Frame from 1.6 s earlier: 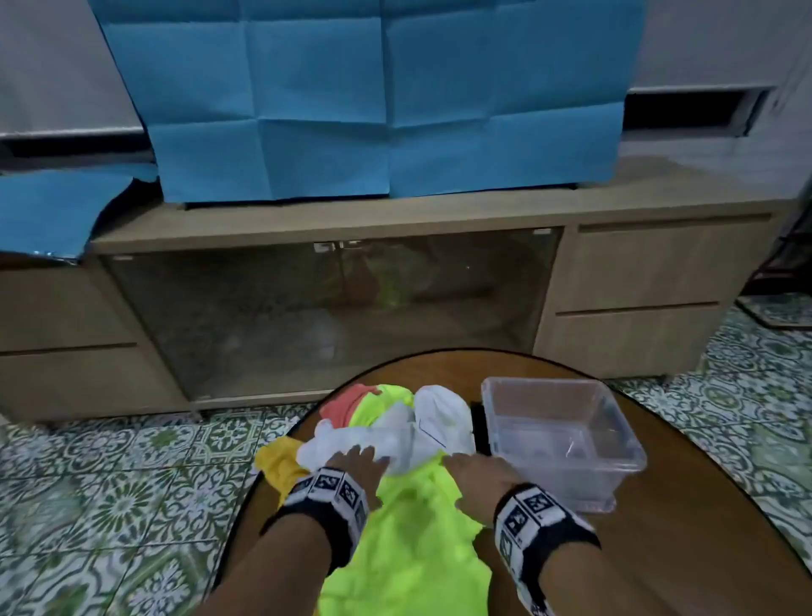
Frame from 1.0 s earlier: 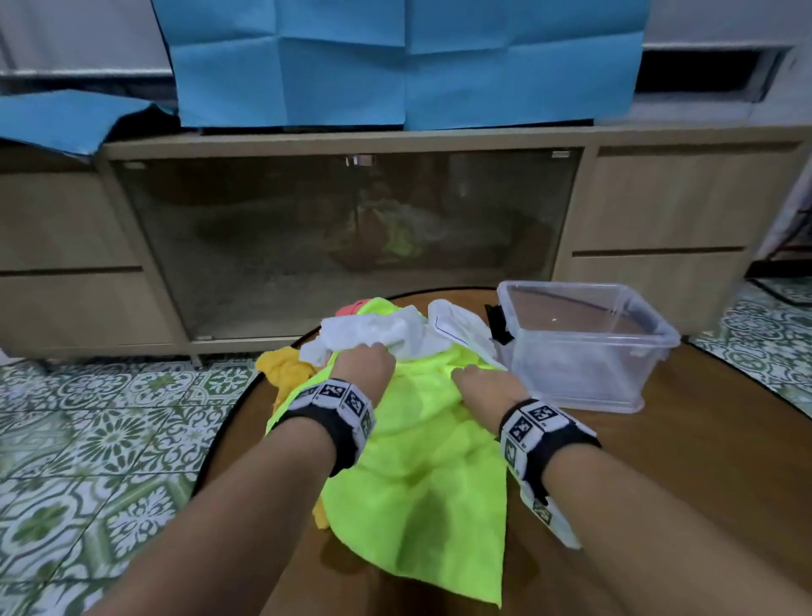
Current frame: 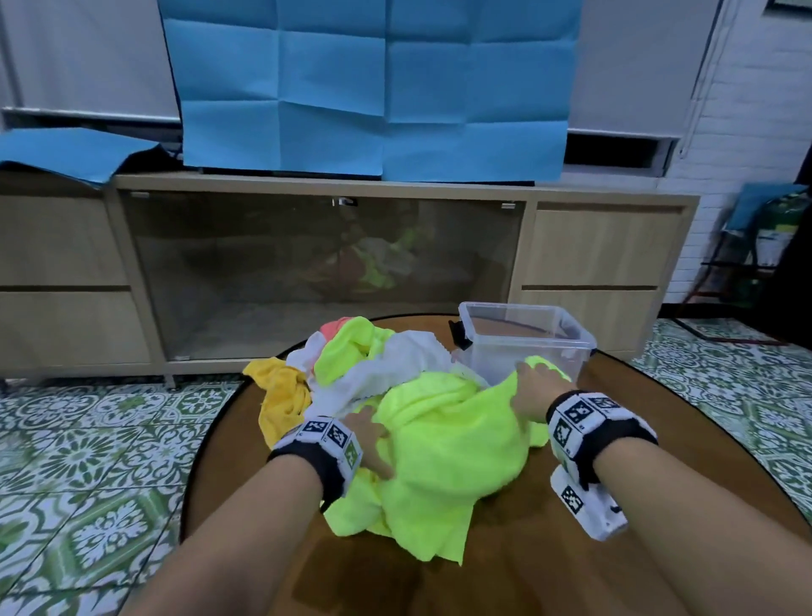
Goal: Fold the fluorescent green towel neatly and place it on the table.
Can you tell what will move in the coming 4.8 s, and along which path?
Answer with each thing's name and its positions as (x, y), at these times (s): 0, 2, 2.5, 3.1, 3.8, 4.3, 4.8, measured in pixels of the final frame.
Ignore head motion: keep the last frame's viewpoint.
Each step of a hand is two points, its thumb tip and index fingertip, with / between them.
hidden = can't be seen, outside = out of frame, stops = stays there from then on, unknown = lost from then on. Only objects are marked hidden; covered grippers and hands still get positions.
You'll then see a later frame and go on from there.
fluorescent green towel: (463, 438) (536, 438) (521, 460) (554, 487) (466, 512) (521, 568) (521, 559)
fluorescent green towel: (368, 505) (366, 409) (373, 426) stops
left hand: (391, 472)/(386, 429) (413, 454)/(401, 422) (471, 464)/(462, 425) (494, 384)/(512, 344) (401, 519)/(395, 435) (381, 503)/(380, 485) (439, 525)/(435, 491)
right hand: (518, 392)/(521, 370) (536, 469)/(525, 432) (533, 436)/(515, 407) (536, 388)/(522, 354) (536, 533)/(537, 463) (615, 516)/(614, 502) (589, 507)/(583, 488)

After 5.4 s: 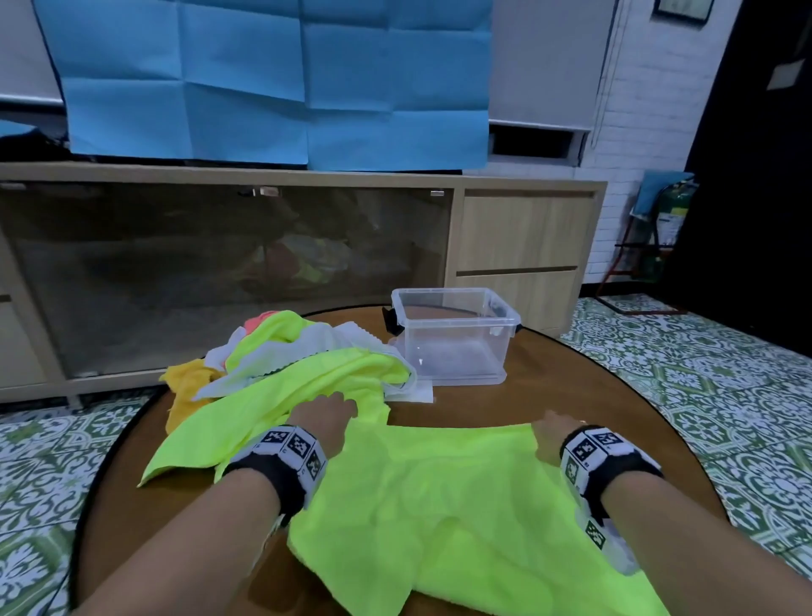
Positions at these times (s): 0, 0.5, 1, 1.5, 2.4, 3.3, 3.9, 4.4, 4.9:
fluorescent green towel: (463, 514) (437, 515) (440, 514) (447, 516) (446, 485) (445, 491) (436, 493) (411, 492) (409, 494)
fluorescent green towel: (285, 400) (292, 388) (282, 391) (273, 394) stops
left hand: (335, 427)/(353, 411) (296, 434)/(305, 400) (312, 426)/(325, 416) (327, 424)/(330, 419) (322, 433)/(310, 439) (333, 460)/(339, 447) (357, 438)/(343, 416) (336, 435)/(335, 441) (340, 431)/(346, 425)
right hand: (537, 444)/(535, 431) (431, 503)/(401, 466) (434, 514)/(401, 476) (439, 508)/(415, 461) (555, 465)/(561, 458) (564, 440)/(566, 441) (413, 449)/(410, 435) (356, 441)/(359, 438) (350, 434)/(352, 435)

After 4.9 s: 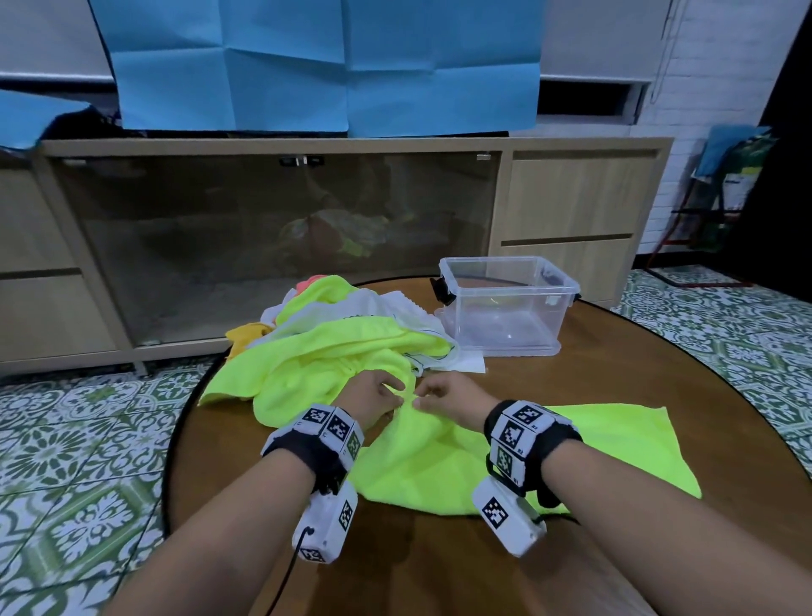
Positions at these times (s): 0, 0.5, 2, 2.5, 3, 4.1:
fluorescent green towel: (469, 460) (478, 459) (435, 443) (437, 444) (436, 440) (498, 322)
left hand: (399, 397)/(403, 391) (410, 392)/(412, 383) (298, 389)/(303, 382) (298, 398)/(304, 386) (294, 395)/(299, 384) (269, 241)/(276, 231)
right hand: (409, 400)/(411, 400) (426, 398)/(428, 397) (546, 394)/(561, 401) (533, 411)/(554, 401) (555, 379)/(562, 383) (712, 234)/(707, 223)

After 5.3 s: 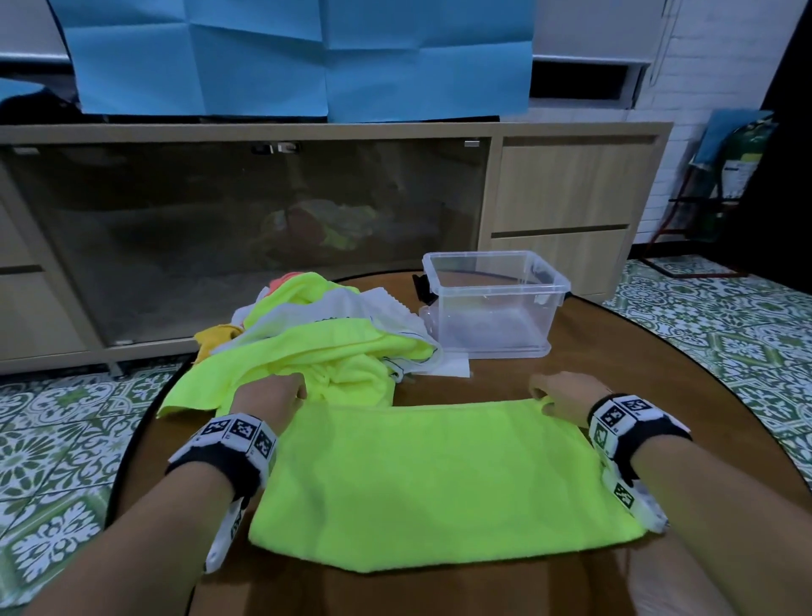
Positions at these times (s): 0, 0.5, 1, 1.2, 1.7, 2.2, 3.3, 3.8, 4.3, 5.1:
fluorescent green towel: (438, 483) (436, 478) (437, 478) (432, 470) (452, 450) (482, 423) (469, 479) (476, 484) (476, 484) (483, 489)
left hand: (295, 391)/(299, 390) (292, 405)/(305, 396) (301, 405)/(302, 402) (289, 395)/(300, 391) (296, 363)/(316, 353) (301, 340)/(310, 331) (284, 430)/(291, 437) (287, 454)/(288, 469) (289, 456)/(295, 475) (320, 453)/(314, 470)
right hand: (547, 404)/(543, 398) (550, 403)/(540, 395) (551, 398)/(545, 396) (560, 385)/(553, 384) (595, 366)/(598, 365) (668, 339)/(657, 336) (647, 455)/(641, 451) (661, 480)/(642, 458) (662, 487)/(645, 477) (660, 496)/(653, 485)

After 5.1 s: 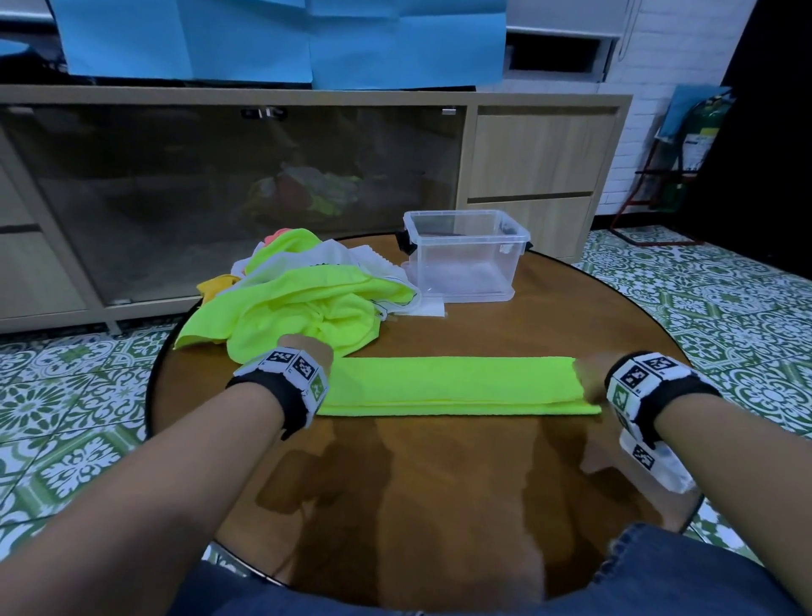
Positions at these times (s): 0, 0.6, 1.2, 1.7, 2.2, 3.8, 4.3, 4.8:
fluorescent green towel: (450, 386) (445, 386) (442, 387) (434, 388) (458, 387) (440, 387) stops
left hand: (320, 364)/(316, 372) (436, 398)/(424, 367) (352, 395)/(329, 364) (350, 397)/(326, 366) (468, 366)/(450, 341) (337, 390)/(317, 361) (343, 385)/(314, 360) (326, 384)/(307, 391)
right hand: (585, 387)/(582, 382) (439, 393)/(447, 364) (541, 384)/(560, 362) (449, 402)/(455, 371) (513, 391)/(525, 362) (384, 397)/(393, 365) (545, 377)/(560, 348) (373, 398)/(383, 355)

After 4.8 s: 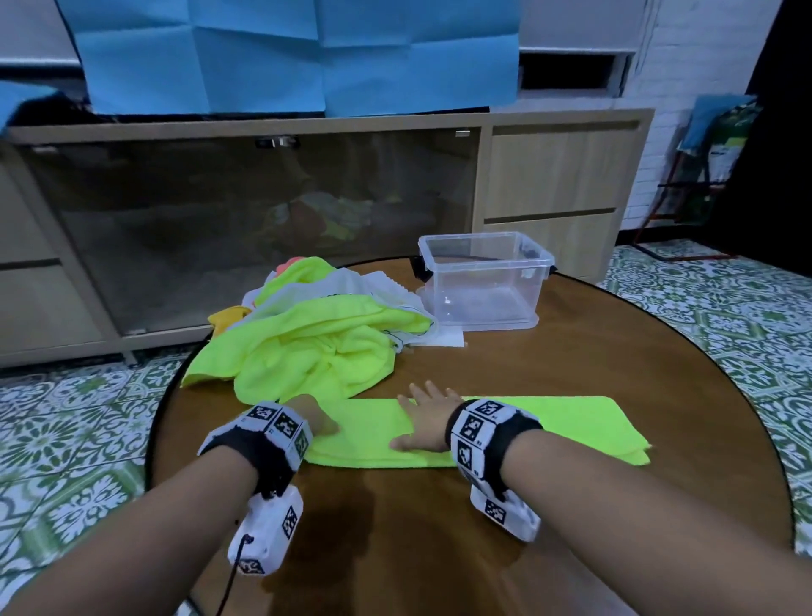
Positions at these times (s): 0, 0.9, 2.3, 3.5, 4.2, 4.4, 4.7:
fluorescent green towel: (457, 429) (442, 430) (489, 430) (504, 431) (497, 429) (485, 430) (476, 442)
left hand: (338, 427)/(317, 436) (374, 382)/(368, 362) (439, 435)/(425, 397) (464, 431)/(441, 390) (411, 409)/(378, 416) (415, 409)/(386, 417) (407, 394)/(387, 413)
right hand: (389, 444)/(399, 393) (446, 440)/(443, 382) (465, 441)/(471, 400) (579, 436)/(591, 403) (574, 428)/(584, 398) (480, 377)/(471, 376) (440, 413)/(428, 415)

